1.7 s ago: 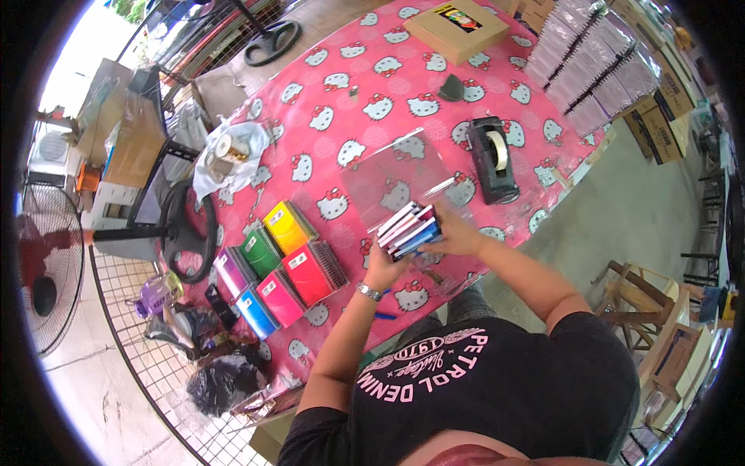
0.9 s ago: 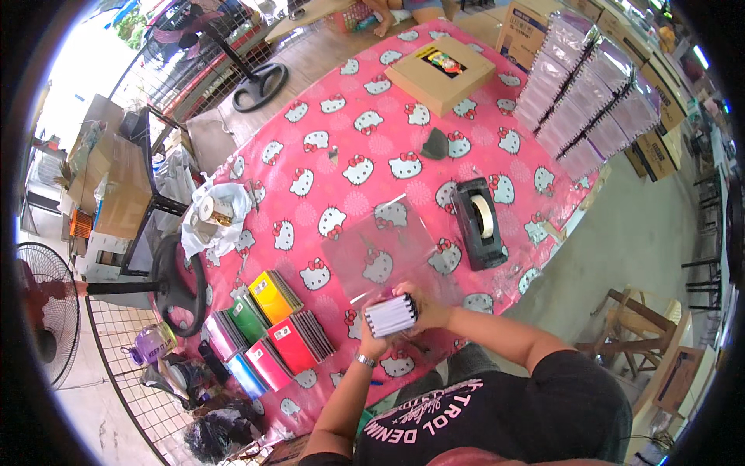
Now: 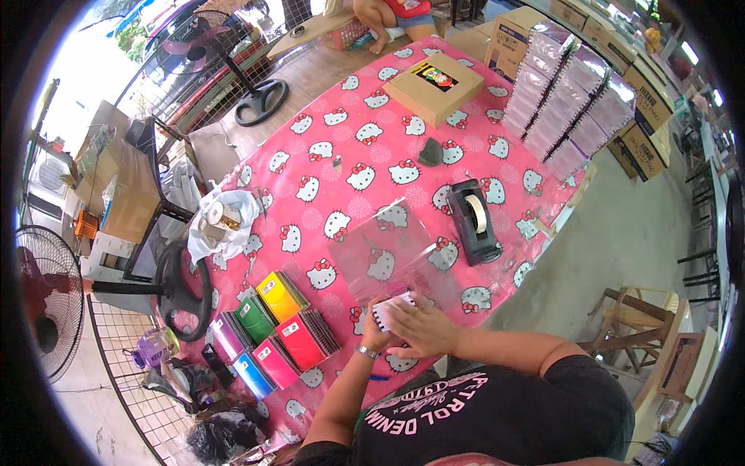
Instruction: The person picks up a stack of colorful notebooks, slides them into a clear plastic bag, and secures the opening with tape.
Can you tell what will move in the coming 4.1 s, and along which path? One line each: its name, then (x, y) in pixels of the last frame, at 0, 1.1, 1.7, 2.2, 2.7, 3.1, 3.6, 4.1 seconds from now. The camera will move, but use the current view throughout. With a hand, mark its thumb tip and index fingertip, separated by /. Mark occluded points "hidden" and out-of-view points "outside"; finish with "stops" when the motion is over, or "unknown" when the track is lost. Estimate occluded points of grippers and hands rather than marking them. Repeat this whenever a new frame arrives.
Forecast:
stack of colorful spiral notebooks: (392, 311) (387, 271) (392, 268) stops
clear plastic wrapper: (383, 253) (383, 253) (383, 253) (390, 269) (383, 265) (383, 264) stops
left hand: (404, 325)/(389, 300) (370, 275)/(368, 278) (367, 298)/(363, 296) (391, 322)/(389, 317) (352, 291)/(349, 290) (415, 304)/(399, 279) (420, 301)/(403, 274) (409, 295)/(401, 274)
right hand: (394, 353)/(386, 313) (395, 252)/(415, 256) (422, 266)/(424, 258) (427, 306)/(427, 295) (424, 263)/(417, 248) (396, 246)/(390, 231) (380, 220)/(381, 217) (379, 226)/(375, 223)

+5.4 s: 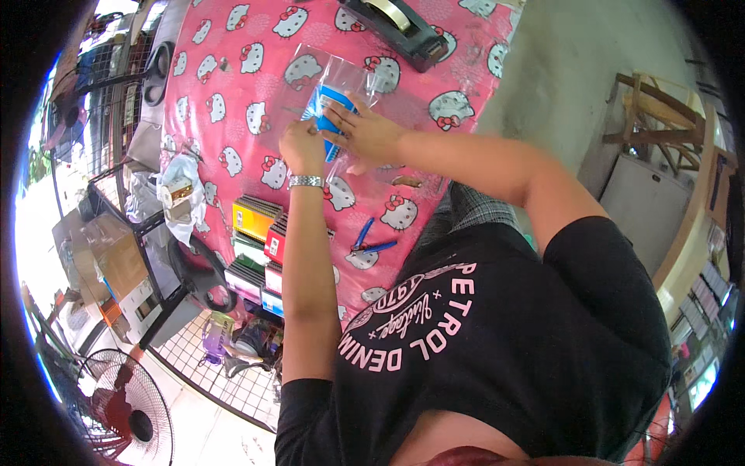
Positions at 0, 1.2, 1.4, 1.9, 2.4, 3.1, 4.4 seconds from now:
stack of colorful spiral notebooks: (331, 119) (318, 117) (323, 124) (324, 123) (339, 153) (345, 149) (343, 144)
clear plastic wrapper: (335, 112) (323, 109) (327, 117) (328, 118) (340, 148) (344, 144) (346, 142)
left hand: (309, 129)/(309, 120) (355, 137)/(329, 123) (352, 137)/(331, 125) (327, 159)/(311, 148) (268, 162)/(311, 157) (333, 158)/(333, 137) (343, 155)/(328, 137)
right hand: (349, 167)/(321, 130) (338, 123)/(345, 119) (338, 123)/(338, 114) (362, 121)/(376, 106) (355, 116)/(357, 136) (352, 140)/(342, 131) (441, 91)/(442, 90)

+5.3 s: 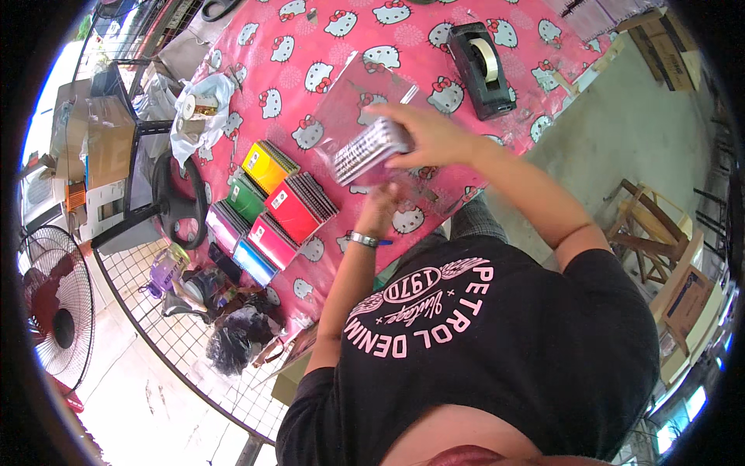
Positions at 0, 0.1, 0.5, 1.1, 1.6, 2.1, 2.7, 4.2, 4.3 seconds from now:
stack of colorful spiral notebooks: (371, 151) (383, 155) (391, 162) (387, 166) (385, 167) (386, 161) (386, 160) outside outside
clear plastic wrapper: (371, 151) (375, 158) (388, 158) (385, 162) (385, 165) (386, 161) (386, 160) outside outside
left hand: (395, 189)/(395, 176) (386, 186)/(376, 164) (366, 159)/(364, 146) (376, 156)/(376, 143) (378, 186)/(382, 172) (376, 171)/(366, 164) (382, 167)/(374, 149) (358, 151)/(330, 137) (355, 153)/(326, 140)
right hand: (394, 167)/(371, 121) (412, 167)/(389, 122) (401, 151)/(394, 131) (394, 155)/(389, 145) (404, 186)/(399, 173) (468, 96)/(471, 93) (473, 135)/(477, 138) (514, 4)/outside (515, 4)/outside

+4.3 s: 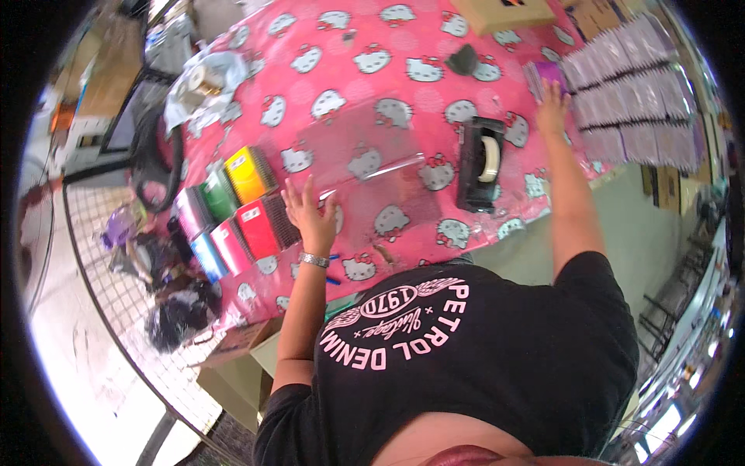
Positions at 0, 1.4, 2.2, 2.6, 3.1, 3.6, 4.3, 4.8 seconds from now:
stack of colorful spiral notebooks: (546, 78) (531, 94) stops
clear plastic wrapper: (546, 78) (531, 94) stops
stack of colorful spiral notebooks: hidden hidden (169, 246) (229, 275) (241, 307) (249, 303) (254, 311) (289, 283)
yellow spiral notebook: (246, 175) (246, 175) (246, 175) (216, 191) (249, 303) (257, 299) hidden hidden
red spiral notebook: (257, 230) (257, 230) (257, 230) (257, 230) (245, 237) (226, 253) (261, 312) hidden
left hand: (330, 199)/(308, 177) (159, 217)/(170, 209) (176, 250)/(175, 241) (222, 282)/(226, 266) (245, 303)/(241, 295) (251, 300)/(251, 293) (248, 320)/(254, 305) (276, 282)/(286, 258)
right hand: (534, 98)/(536, 79) (164, 200)/(157, 197) (210, 203)/(221, 172) (215, 194)/(218, 174) (245, 235)/(255, 221) (228, 249)/(236, 228) (196, 249)/(197, 236) (300, 285)/(297, 227)

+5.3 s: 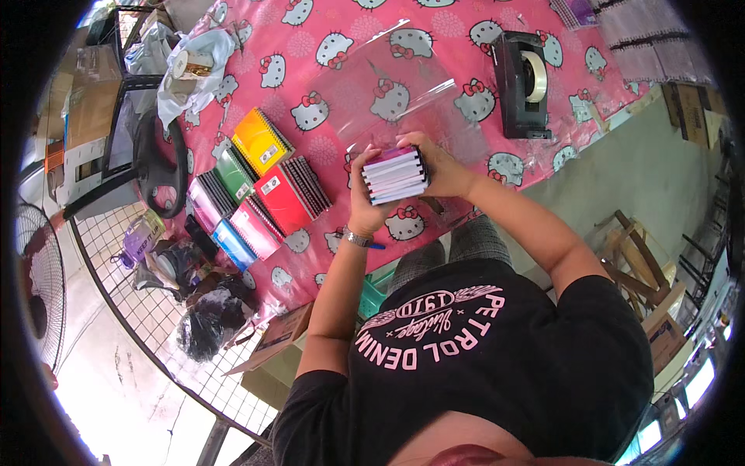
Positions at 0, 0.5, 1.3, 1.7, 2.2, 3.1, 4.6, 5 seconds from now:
stack of colorful spiral notebooks: (395, 176) (395, 178) (394, 107) (392, 106) (389, 110) (389, 110) (392, 105) (397, 104)
clear plastic wrapper: (398, 103) (398, 103) (398, 103) (398, 103) (398, 103) (392, 110) (381, 96) (390, 95)
left hand: (405, 195)/(374, 152) (406, 192)/(380, 155) (373, 101)/(360, 99) (357, 119)/(366, 120) (358, 139)/(355, 138) (362, 162)/(355, 157) (418, 149)/(408, 118) (382, 136)/(391, 115)
right hand: (408, 188)/(405, 142) (414, 193)/(403, 146) (406, 105)/(431, 102) (411, 104)/(428, 103) (426, 107)/(434, 108) (441, 114)/(438, 101) (371, 60)/(366, 56) (359, 52)/(351, 49)

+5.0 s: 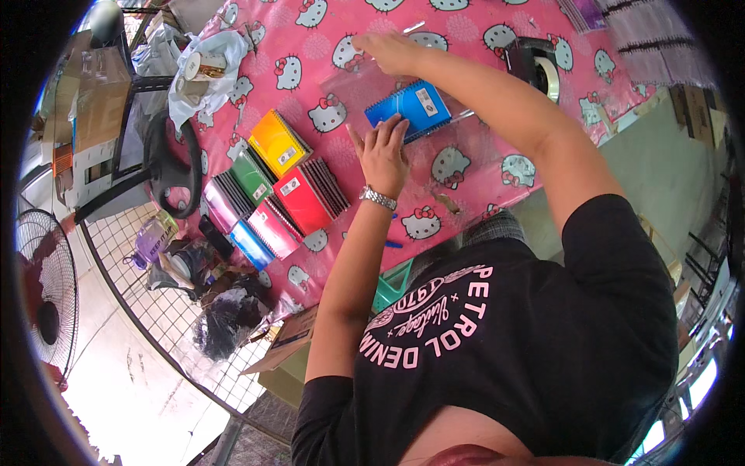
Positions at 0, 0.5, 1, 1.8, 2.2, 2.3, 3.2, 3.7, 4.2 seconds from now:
stack of colorful spiral notebooks: (409, 112) (397, 119) (398, 115) (399, 113) (396, 114) (397, 116) (394, 124) (438, 153) (430, 153)
clear plastic wrapper: (400, 103) (400, 114) (400, 107) (404, 106) (401, 108) (401, 110) (397, 117) (431, 142) (424, 145)
left hand: (394, 143)/(402, 122) (380, 136)/(370, 114) (389, 121)/(382, 107) (403, 132)/(387, 109) (404, 139)/(388, 116) (406, 140)/(392, 119) (357, 110)/(348, 118) (385, 150)/(386, 137) (404, 142)/(411, 127)
right hand: (368, 61)/(360, 59) (411, 126)/(407, 120) (441, 124)/(435, 107) (537, 124)/(539, 122) (509, 159)/(509, 161) (464, 149)/(463, 153) (406, 146)/(403, 152) (463, 145)/(464, 118) (436, 142)/(427, 128)

